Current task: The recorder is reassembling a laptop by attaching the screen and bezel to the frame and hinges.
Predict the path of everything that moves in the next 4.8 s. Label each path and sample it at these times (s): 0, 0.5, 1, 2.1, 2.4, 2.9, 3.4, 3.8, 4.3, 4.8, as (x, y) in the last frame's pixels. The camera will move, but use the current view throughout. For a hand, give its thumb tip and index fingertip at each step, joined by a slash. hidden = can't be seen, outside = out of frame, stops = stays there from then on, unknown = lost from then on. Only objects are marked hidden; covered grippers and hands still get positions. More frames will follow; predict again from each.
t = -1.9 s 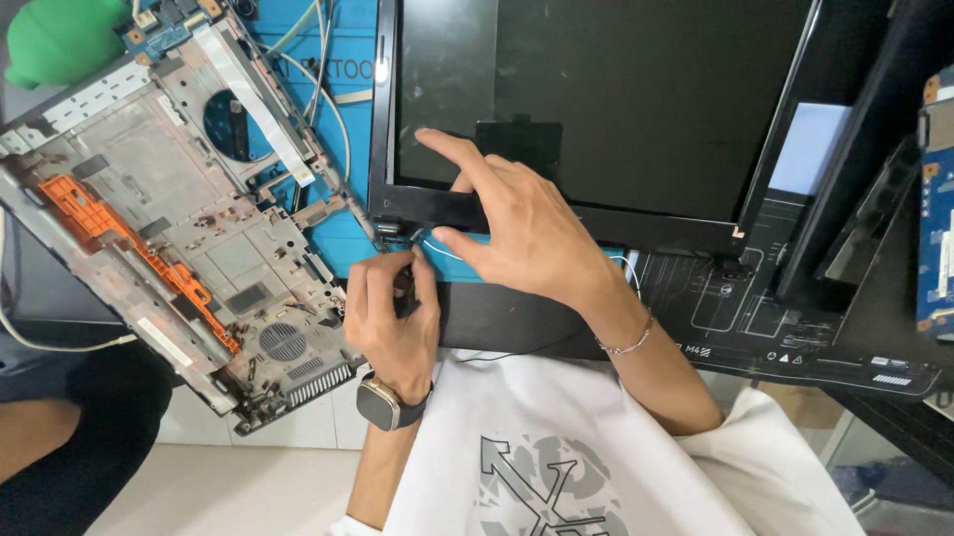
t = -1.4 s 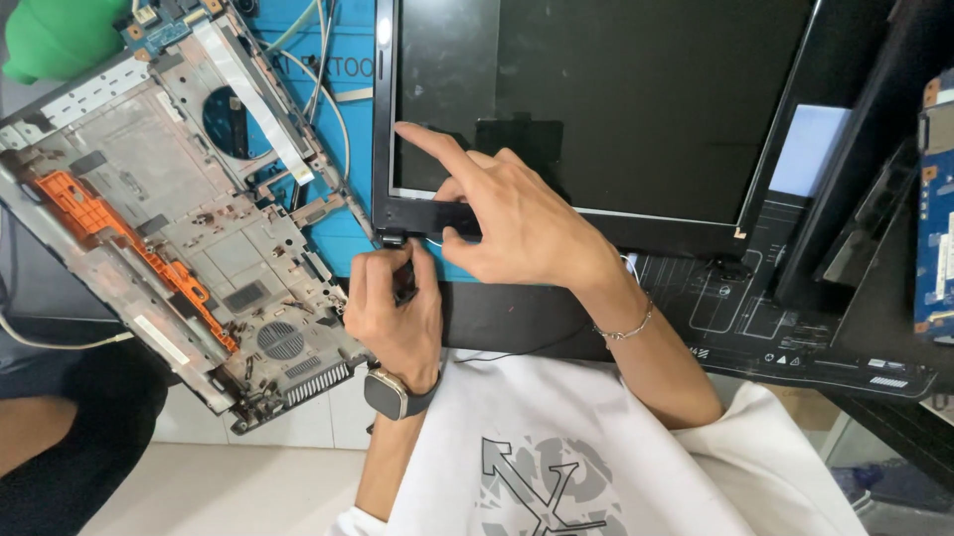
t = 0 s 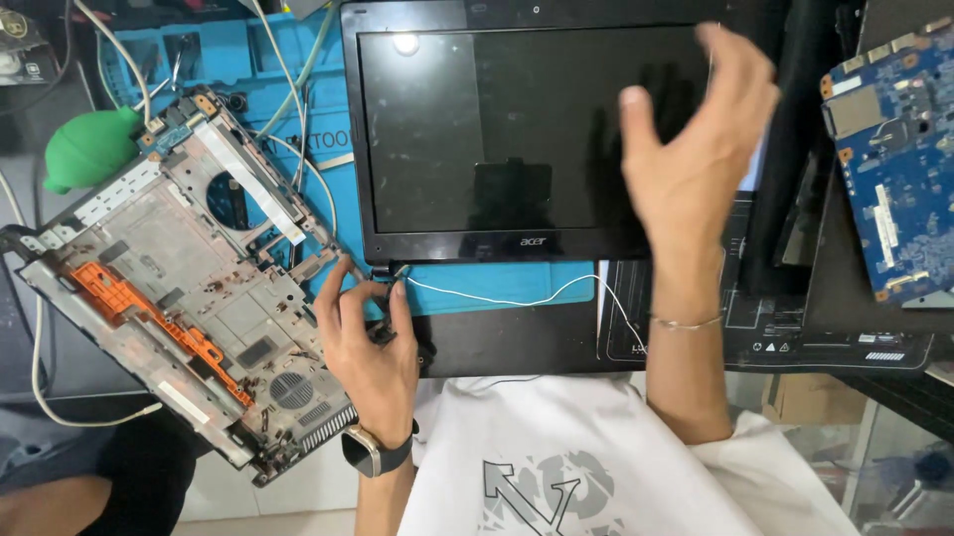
black Acer screen bezel: (534, 243) (536, 243) (541, 229) (538, 217) (539, 219) (548, 229) (539, 176) (543, 178) (529, 195) (527, 200)
laptop screen panel with lid: (534, 130) (541, 123) (558, 100) (544, 101) stops
gray and black display cable: (398, 278) (400, 274) (399, 254) (393, 246) (394, 247) (397, 243) (397, 238) (375, 226) (381, 236) (368, 220)
left hand: (397, 286)/(381, 292) (396, 284)/(380, 278) (395, 259)/(382, 237) (387, 266)/(378, 254) (389, 267)/(382, 252) (390, 264)/(386, 244) (394, 260)/(385, 244) (370, 240)/(360, 232) (377, 253)/(365, 243) (371, 241)/(360, 231)
right hand: (618, 115)/(669, 56) (715, 73)/(746, 50) (737, 67)/(766, 34) (466, 240)/(467, 187) (457, 236)/(461, 180) (443, 234)/(453, 183) (452, 190)/(458, 146) (449, 206)/(439, 195) (419, 229)/(406, 216) (389, 220)/(391, 210)

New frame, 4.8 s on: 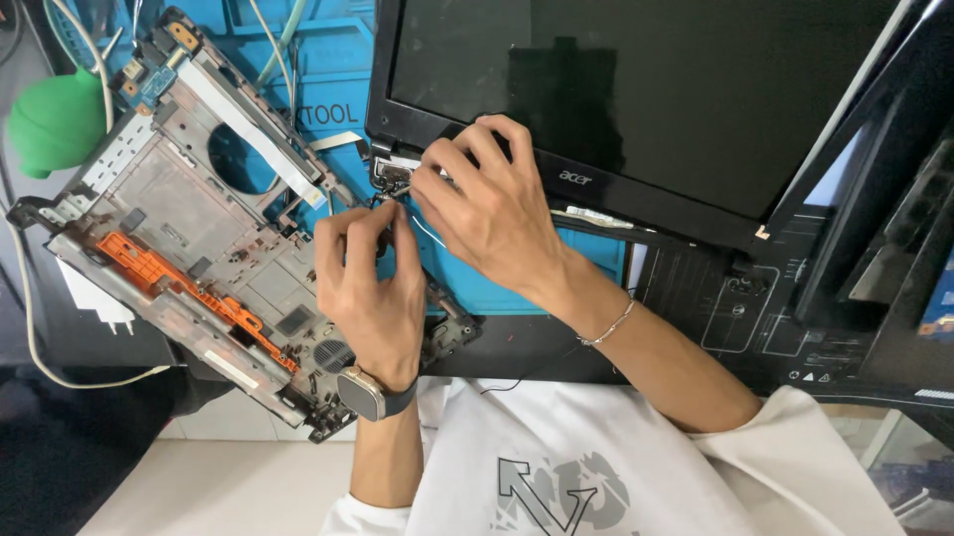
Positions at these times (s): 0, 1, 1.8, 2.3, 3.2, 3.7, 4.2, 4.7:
gray and black display cable: (398, 195) (406, 186) (405, 182) (399, 210) (401, 205) (402, 201) (414, 205) (415, 220)
left hand: (399, 218)/(389, 208) (405, 200)/(396, 183) (413, 207)/(403, 185) (408, 239)/(395, 219) (427, 252)/(408, 199) (438, 249)/(416, 220) (447, 254)/(418, 210) (683, 528)/(688, 508)
right hand: (421, 195)/(425, 185) (440, 206)/(423, 184) (443, 207)/(421, 184) (438, 205)/(407, 185) (432, 202)/(405, 182) (438, 204)/(404, 183) (418, 202)/(417, 186) (419, 209)/(420, 184)

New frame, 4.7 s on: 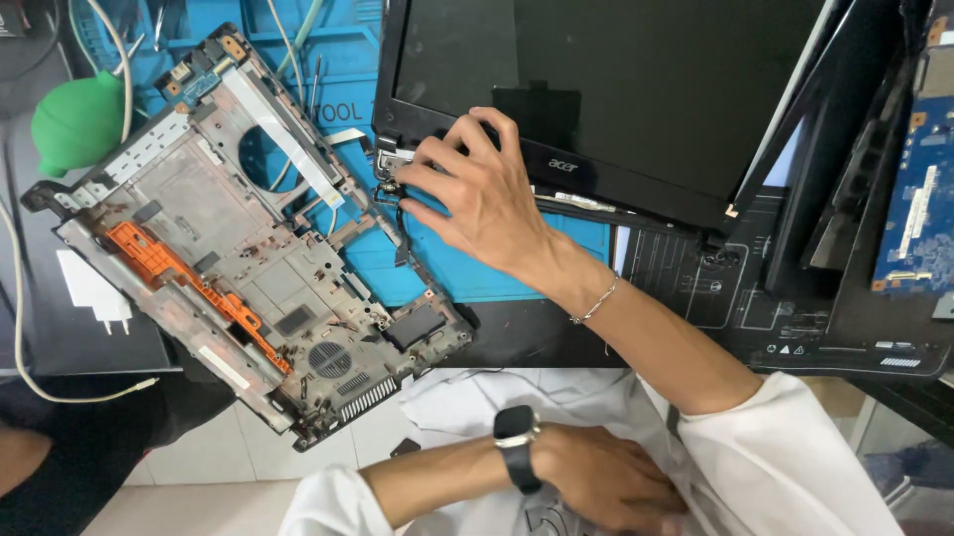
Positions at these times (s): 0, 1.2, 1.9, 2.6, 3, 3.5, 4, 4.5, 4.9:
black Acer screen bezel: (563, 165) (570, 166) (571, 168) (574, 185) stops
left hand: (671, 518)/(676, 500) (391, 172)/(384, 129) (386, 181)/(381, 146) (375, 198)/(391, 174) (379, 205)/(382, 170) (374, 197)/(383, 177) (390, 198)/(388, 176) (393, 97)/(372, 89) (398, 101)/(372, 98)
right hand: (405, 207)/(405, 182) (461, 239)/(451, 201) (490, 206)/(504, 115) (495, 203)/(505, 157) (496, 209)/(498, 164) (491, 208)/(487, 156) (489, 205)/(492, 155) (505, 207)/(510, 155) (511, 212)/(523, 162)

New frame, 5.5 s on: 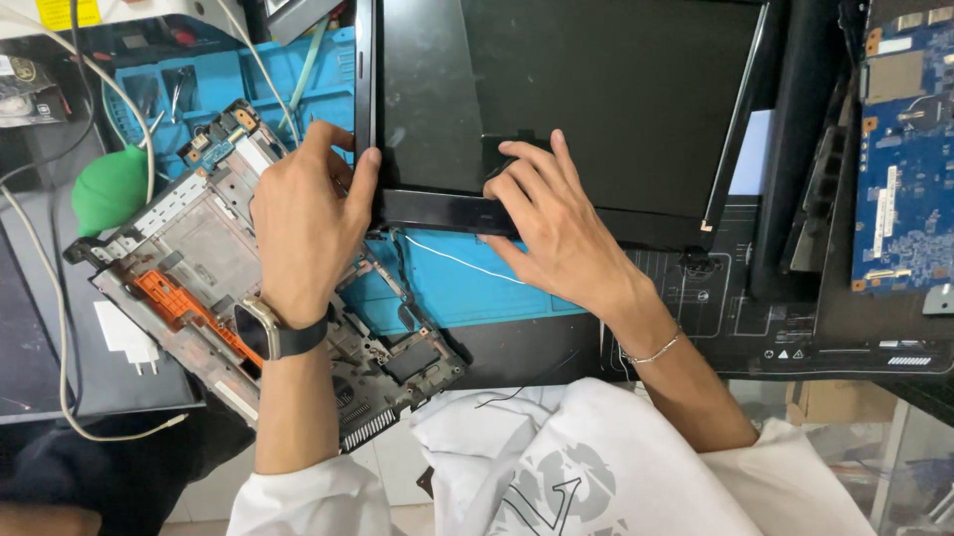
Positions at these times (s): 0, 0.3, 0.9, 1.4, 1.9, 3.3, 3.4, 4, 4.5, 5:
black Acer screen bezel: (537, 219) (536, 218) (534, 217) (532, 217) (528, 221) (517, 205) (518, 186) (524, 187) (527, 196) (521, 204)
gray and black display cable: (398, 258) (398, 258) (398, 258) (395, 242) (395, 245) (400, 232) (396, 232) (377, 219) (375, 221) (377, 228)
left hand: (371, 154)/(344, 153) (376, 155)/(350, 151) (365, 204)/(348, 214) (406, 257)/(383, 246) (398, 252)/(386, 248) (404, 247)/(386, 248) (399, 247)/(386, 247) (369, 236)/(356, 226) (362, 229)/(357, 223) (364, 242)/(360, 228)
right hand: (487, 241)/(491, 199) (484, 244)/(489, 200) (447, 238)/(443, 191) (440, 236)/(445, 189) (434, 240)/(441, 193) (442, 233)/(479, 186) (441, 213)/(481, 168) (443, 203)/(440, 177) (414, 224)/(397, 216) (418, 234)/(389, 228)

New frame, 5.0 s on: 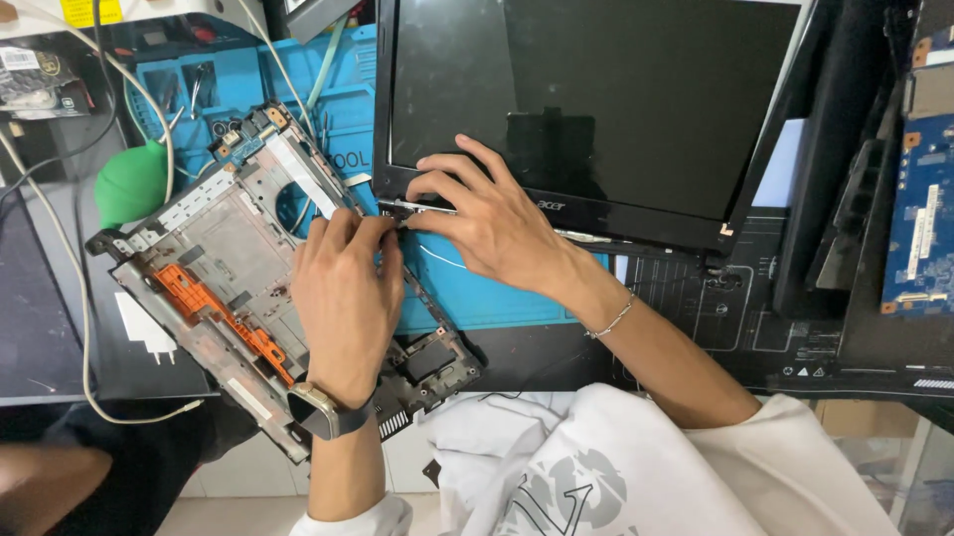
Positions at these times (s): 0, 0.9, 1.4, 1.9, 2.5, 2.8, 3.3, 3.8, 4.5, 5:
laptop bottom chassis with orange part: (271, 289) (271, 289) (271, 289) (270, 286) (267, 292) (268, 290) (270, 288) (264, 283) (155, 298) (229, 336)
gray and black display cable: (400, 223) (402, 225) (408, 227) (407, 234) (413, 242) (411, 243) (414, 245) (421, 246) (428, 255) (421, 246)
left hand: (390, 239)/(386, 225) (382, 241)/(395, 220) (397, 268)/(411, 240) (420, 294)/(422, 252) (421, 301)/(421, 247) (423, 299)/(427, 255) (452, 310)/(437, 291) (442, 325)/(430, 304) (378, 284)/(371, 263) (418, 264)/(415, 243)
right hand: (444, 232)/(415, 226) (453, 231)/(413, 226) (452, 228)/(414, 223) (447, 235)/(409, 227) (429, 243)/(409, 231) (420, 243)/(415, 229) (426, 246)/(423, 230) (432, 249)/(421, 233) (434, 256)/(423, 247) (434, 252)/(425, 235)

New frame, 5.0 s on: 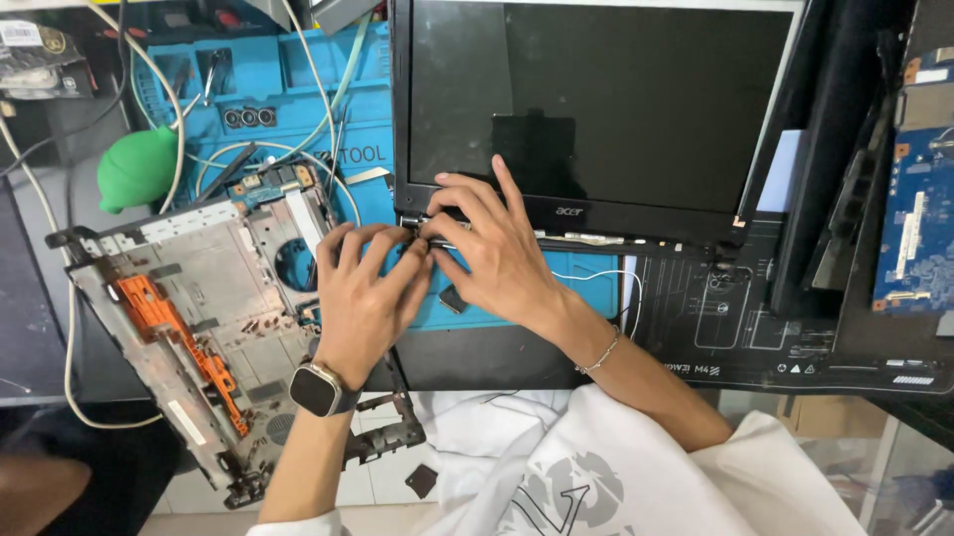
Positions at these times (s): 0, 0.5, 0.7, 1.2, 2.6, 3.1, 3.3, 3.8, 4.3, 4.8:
black Acer screen bezel: (568, 211) (569, 190) (565, 188) (568, 210) (585, 221) (576, 220) stops
gray and black display cable: (428, 246) (433, 247) (428, 248) (431, 257) (419, 260) (419, 266) (415, 262) (417, 262) (417, 264) (422, 240)
left hand: (424, 263)/(422, 242) (427, 256)/(421, 236) (421, 258)/(416, 235) (389, 257)/(414, 237) (437, 293)/(410, 254) (426, 299)/(420, 271) (414, 303)/(418, 262) (424, 280)/(413, 256) (400, 262)/(402, 250) (429, 247)/(418, 228)
right hand: (439, 253)/(432, 234) (460, 252)/(448, 208) (475, 246)/(472, 180) (491, 218)/(469, 190) (488, 248)/(477, 206) (479, 243)/(470, 204) (477, 243)/(466, 205) (477, 243)/(468, 207) (447, 240)/(466, 200) (447, 243)/(452, 216)

